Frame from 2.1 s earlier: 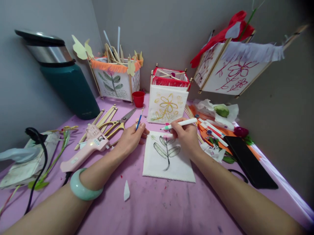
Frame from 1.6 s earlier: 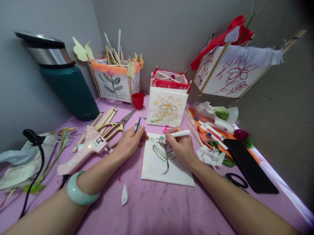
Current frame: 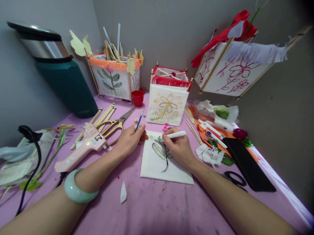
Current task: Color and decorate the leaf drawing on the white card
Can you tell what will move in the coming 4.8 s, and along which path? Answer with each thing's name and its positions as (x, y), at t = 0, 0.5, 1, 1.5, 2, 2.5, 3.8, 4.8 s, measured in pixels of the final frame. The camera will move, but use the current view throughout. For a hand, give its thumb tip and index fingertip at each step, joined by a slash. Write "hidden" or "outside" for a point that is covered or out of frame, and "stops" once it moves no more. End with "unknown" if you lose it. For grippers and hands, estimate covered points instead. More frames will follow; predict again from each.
white marker with green tip: (172, 136) (170, 136) (171, 135) (171, 135) (174, 136) (177, 135) (191, 132) (201, 135)
right hand: (165, 136)/(165, 139) (164, 136)/(164, 139) (165, 135)/(166, 138) (165, 136)/(165, 139) (166, 135)/(167, 138) (167, 134)/(168, 137) (182, 129)/(182, 134) (194, 133)/(193, 140)

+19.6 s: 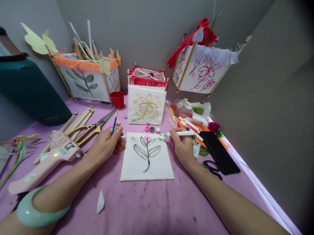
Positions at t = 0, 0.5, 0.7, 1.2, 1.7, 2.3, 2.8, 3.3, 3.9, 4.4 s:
white marker with green tip: (178, 134) (176, 133) (178, 133) (179, 135) (179, 138) (183, 136) (175, 141) (168, 150) (170, 147) (166, 131)
thin blue paintbrush: (115, 123) (120, 126) (118, 127) (114, 124) (113, 123) (113, 123) (116, 126) (119, 128) (118, 132) (118, 133)
right hand: (173, 131)/(172, 134) (170, 131)/(170, 132) (172, 131)/(172, 136) (174, 132)/(170, 141) (179, 131)/(171, 140) (180, 131)/(173, 140) (167, 140)/(166, 138) (161, 151)/(160, 155) (160, 146)/(160, 145) (157, 131)/(156, 131)

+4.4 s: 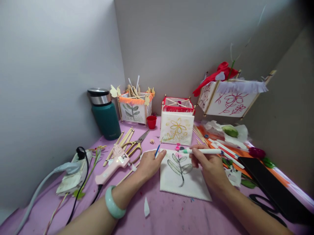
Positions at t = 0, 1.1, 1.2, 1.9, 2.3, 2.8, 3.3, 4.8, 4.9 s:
white marker with green tip: (201, 151) (212, 154) (204, 161) (185, 168) (186, 169) (200, 163) (195, 169) stops
thin blue paintbrush: (158, 149) (155, 147) (156, 147) (156, 148) (156, 148) (156, 148) (153, 141) outside (128, 214)
petal-shaped white paper scrap: (147, 208) (147, 208) (147, 208) (147, 208) (147, 208) (147, 208) (147, 208) (103, 234) hidden
left hand: (165, 151)/(158, 162) (165, 150)/(164, 161) (165, 151)/(163, 162) (165, 152)/(164, 164) (165, 152)/(164, 163) (165, 153)/(163, 163) (163, 145)/(163, 153) outside unknown
right hand: (193, 150)/(191, 151) (203, 152)/(202, 154) (195, 156)/(194, 159) (178, 168)/(177, 168) (179, 168)/(177, 168) (191, 161)/(190, 158) (185, 168)/(183, 162) stops

